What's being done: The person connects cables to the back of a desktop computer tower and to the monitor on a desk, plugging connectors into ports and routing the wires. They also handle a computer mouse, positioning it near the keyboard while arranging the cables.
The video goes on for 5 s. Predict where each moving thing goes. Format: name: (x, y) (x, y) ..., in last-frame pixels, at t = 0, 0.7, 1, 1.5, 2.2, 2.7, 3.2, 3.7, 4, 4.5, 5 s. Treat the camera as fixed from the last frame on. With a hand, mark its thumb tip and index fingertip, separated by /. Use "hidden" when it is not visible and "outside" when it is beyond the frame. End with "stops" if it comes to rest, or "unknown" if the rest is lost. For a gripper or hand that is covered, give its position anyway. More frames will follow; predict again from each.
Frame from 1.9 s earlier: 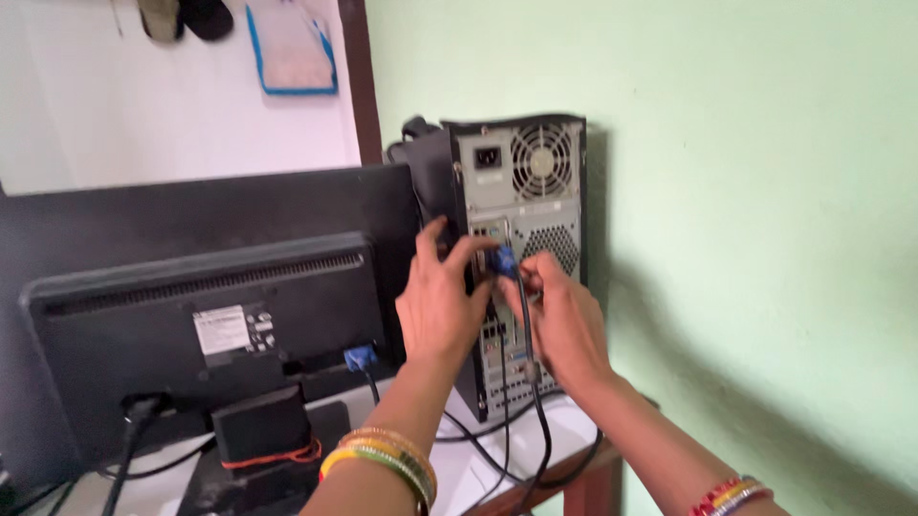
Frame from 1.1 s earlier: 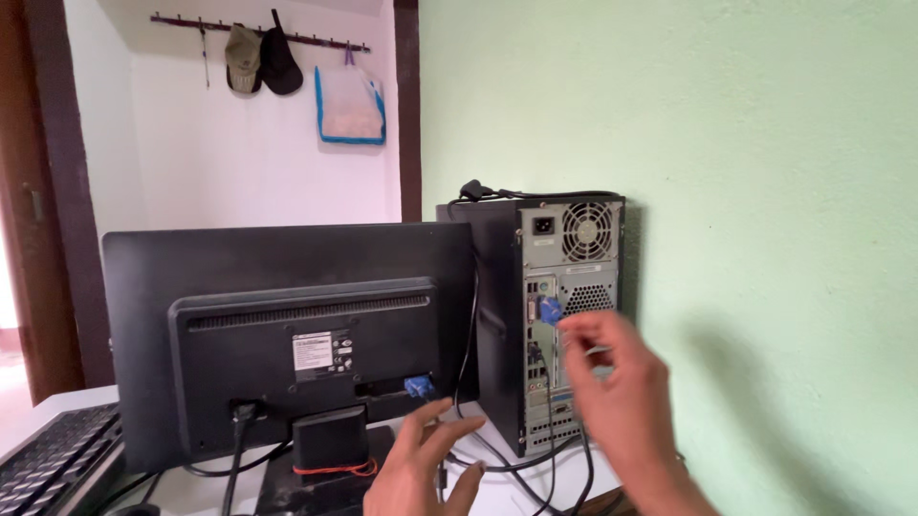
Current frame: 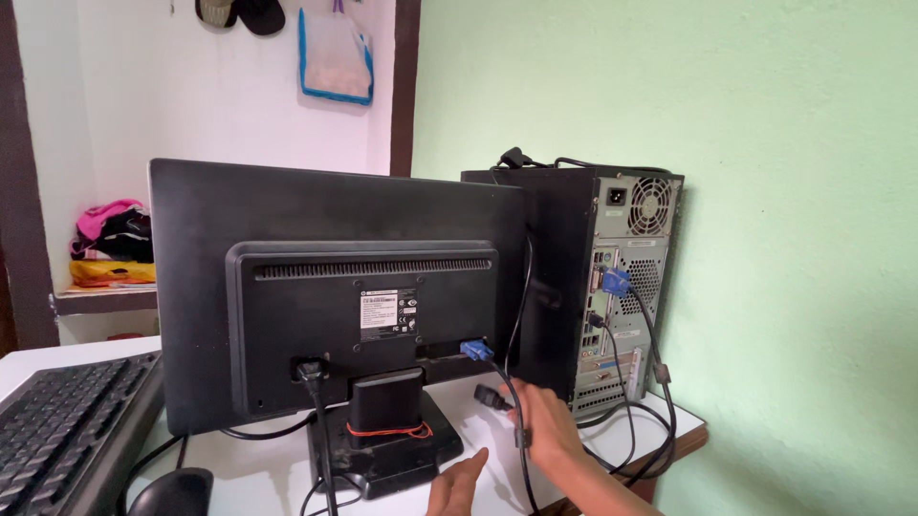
black computer tower power cord: (495, 400) (545, 343) (562, 322) (569, 377) (606, 374) (702, 305) (680, 200) (656, 194) (646, 191) (635, 186) (634, 187)
left hand: (481, 496)/(480, 457) (492, 496)/(482, 444) (581, 383)/(559, 342) (580, 369)/(545, 347) (623, 427)/(619, 408) (612, 369)/(603, 338) (610, 210)/(612, 145) (602, 210)/(594, 157) (603, 210)/(589, 159) (599, 209)/(597, 155) (602, 209)/(602, 155)
right hand: (515, 406)/(507, 386) (571, 375)/(566, 335) (588, 379)/(577, 327) (710, 353)/(695, 339) (621, 392)/(617, 383) (701, 318)/(700, 303) (681, 216)/(683, 190) (664, 207)/(664, 187) (656, 204)/(656, 187) (642, 196)/(639, 183) (644, 191)/(640, 183)

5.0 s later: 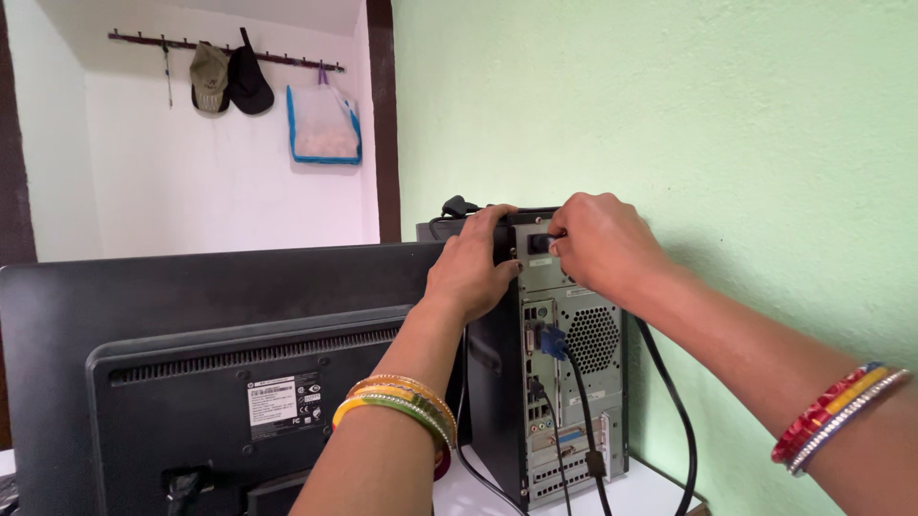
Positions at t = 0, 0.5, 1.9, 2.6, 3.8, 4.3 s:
black computer tower power cord: (544, 244) (544, 241) (535, 503) stops
left hand: (516, 270)/(509, 210) (515, 266)/(506, 206) outside outside outside/(44, 467) outside/(64, 478)
right hand: (556, 247)/(555, 237) (551, 249)/(553, 241) outside (165, 513)/(169, 486) (128, 512)/(149, 468) (129, 504)/(145, 475)

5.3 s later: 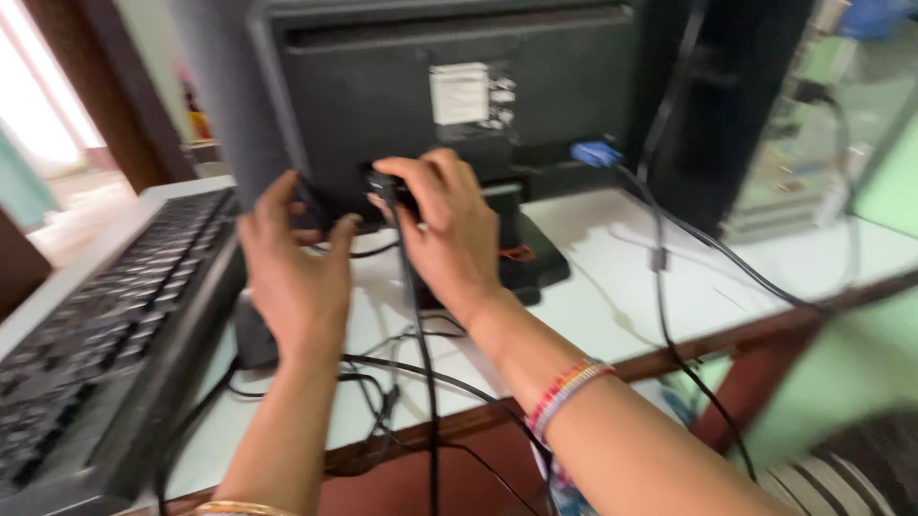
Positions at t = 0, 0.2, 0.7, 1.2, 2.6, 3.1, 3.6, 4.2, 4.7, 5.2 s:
black monitor power cord: (386, 189) (421, 200) (478, 193) (492, 170) (362, 178) (267, 297) (214, 314) outside stops
black wired computer mouse: (255, 333) (255, 333) (255, 333) (255, 333) (255, 333) (255, 333) (255, 333) (260, 314) (267, 314) (249, 307)
left hand: (353, 229)/(290, 181) (358, 230)/(299, 182) (369, 237)/(313, 188) (364, 233)/(304, 178) (333, 225)/(275, 157) (294, 301)/(304, 271) (284, 342)/(253, 284) (285, 349)/(253, 293) (210, 346)/(228, 284) (168, 324)/(181, 284)
right hand: (376, 197)/(384, 165) (396, 207)/(392, 174) (414, 205)/(412, 174) (409, 202)/(404, 170) (364, 246)/(366, 209) (324, 298)/(307, 280) (336, 301)/(302, 299) (352, 271)/(323, 273) (307, 295)/(295, 279) (224, 348)/(258, 284)

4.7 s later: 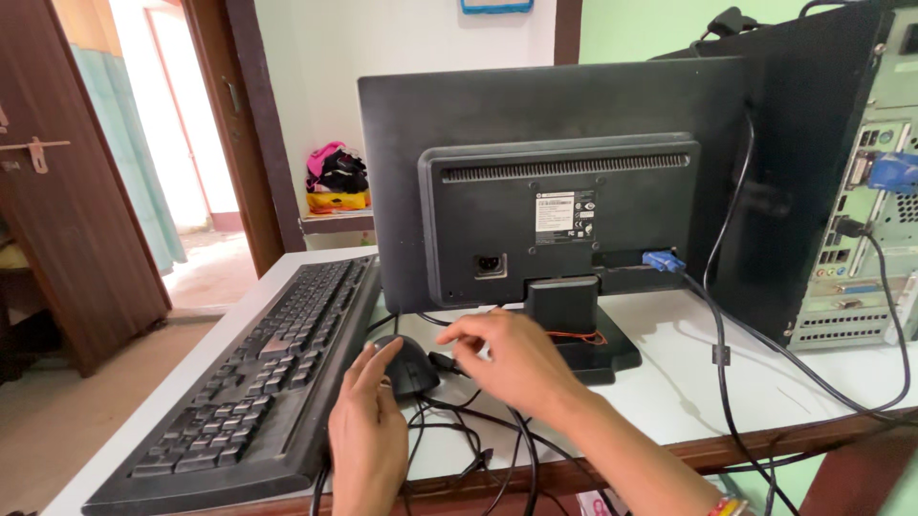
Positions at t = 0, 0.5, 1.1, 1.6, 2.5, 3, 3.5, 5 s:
black wired computer mouse: (406, 365) (389, 360) (288, 346) (276, 351) (366, 361) (373, 356) (398, 318) (317, 326)
left hand: (378, 383)/(393, 339) (358, 364)/(358, 337) (282, 344)/(313, 333) (249, 348)/(305, 335) (376, 362)/(400, 363) (381, 368)/(408, 371) (428, 382)/(418, 355) (307, 354)/(309, 316)
right hand: (454, 351)/(444, 339) (382, 387)/(403, 342) (323, 405)/(321, 284) (396, 434)/(393, 406) (422, 383)/(418, 359) (393, 377)/(399, 339) (412, 343)/(428, 299) (348, 350)/(349, 303)

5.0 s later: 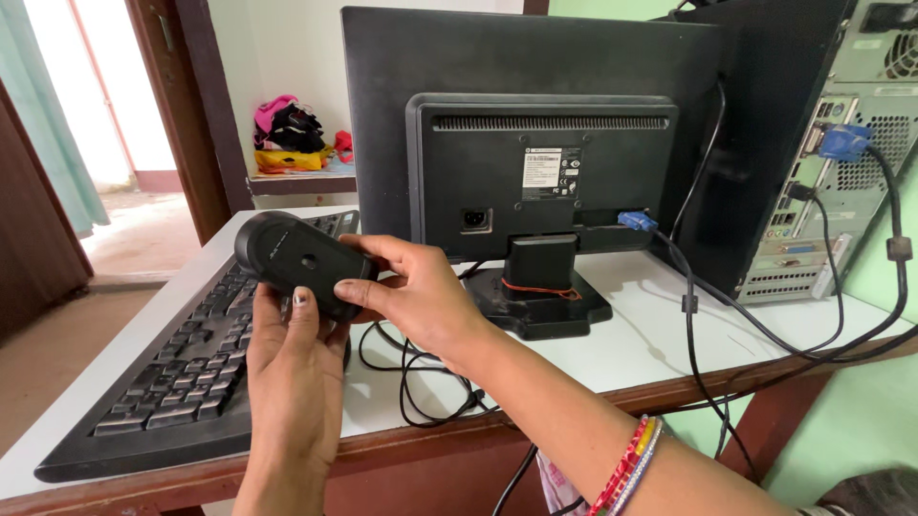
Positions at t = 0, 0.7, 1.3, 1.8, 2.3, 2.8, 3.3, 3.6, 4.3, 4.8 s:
black wired computer mouse: (304, 264) (309, 249) (328, 243) (345, 246) (343, 248) (350, 254) (372, 285) stops
left hand: (300, 289)/(295, 253) (329, 292)/(299, 255) (359, 310)/(290, 237) (371, 320)/(308, 242) (368, 304)/(286, 253) (381, 322)/(345, 274) (391, 325)/(336, 282) (395, 333)/(368, 297) (394, 328)/(371, 302) (381, 347)/(368, 301)
right hand: (342, 286)/(339, 241) (356, 276)/(349, 255) (331, 274)/(338, 235) (364, 257)/(344, 254) (387, 245)/(368, 248) (389, 260)/(375, 266) (395, 280)/(398, 269) (400, 285)/(400, 277) (393, 297)/(398, 282) (385, 307)/(399, 281)

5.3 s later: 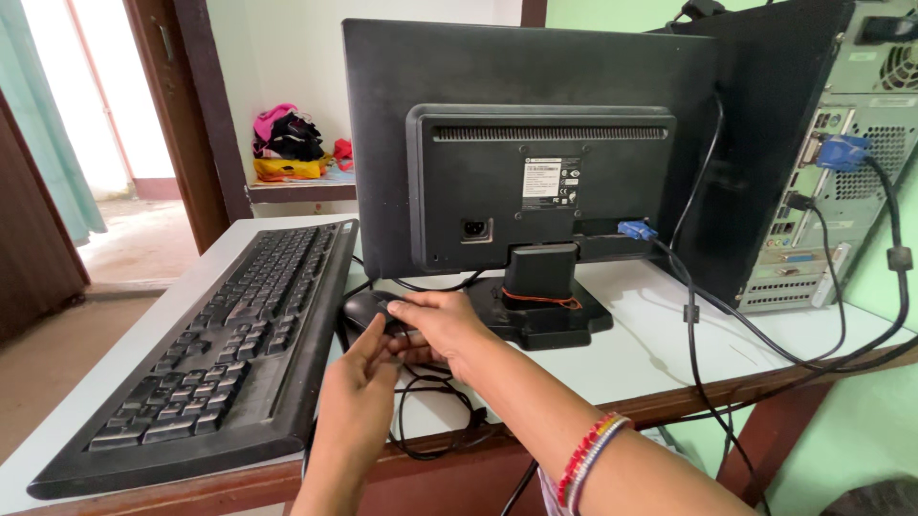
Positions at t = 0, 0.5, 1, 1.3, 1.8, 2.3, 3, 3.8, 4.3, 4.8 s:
black wired computer mouse: (376, 311) (373, 297) (376, 301) (384, 309) (378, 315) (381, 322) (382, 324) (353, 294) (199, 287) (141, 299)
left hand: (391, 362)/(379, 320) (391, 345)/(353, 309) (378, 350)/(348, 311) (383, 353)/(366, 322) (386, 363)/(367, 327) (390, 363)/(373, 329) (419, 390)/(404, 350) (366, 321)/(342, 305) (222, 315)/(200, 295) (157, 317)/(167, 303)
right hand: (393, 305)/(392, 303) (402, 313)/(398, 293) (406, 323)/(399, 297) (415, 326)/(408, 298) (403, 308)/(398, 317) (404, 322)/(401, 317) (409, 328)/(402, 313) (403, 315)/(393, 285) (364, 354)/(344, 312) (344, 426)/(351, 403)

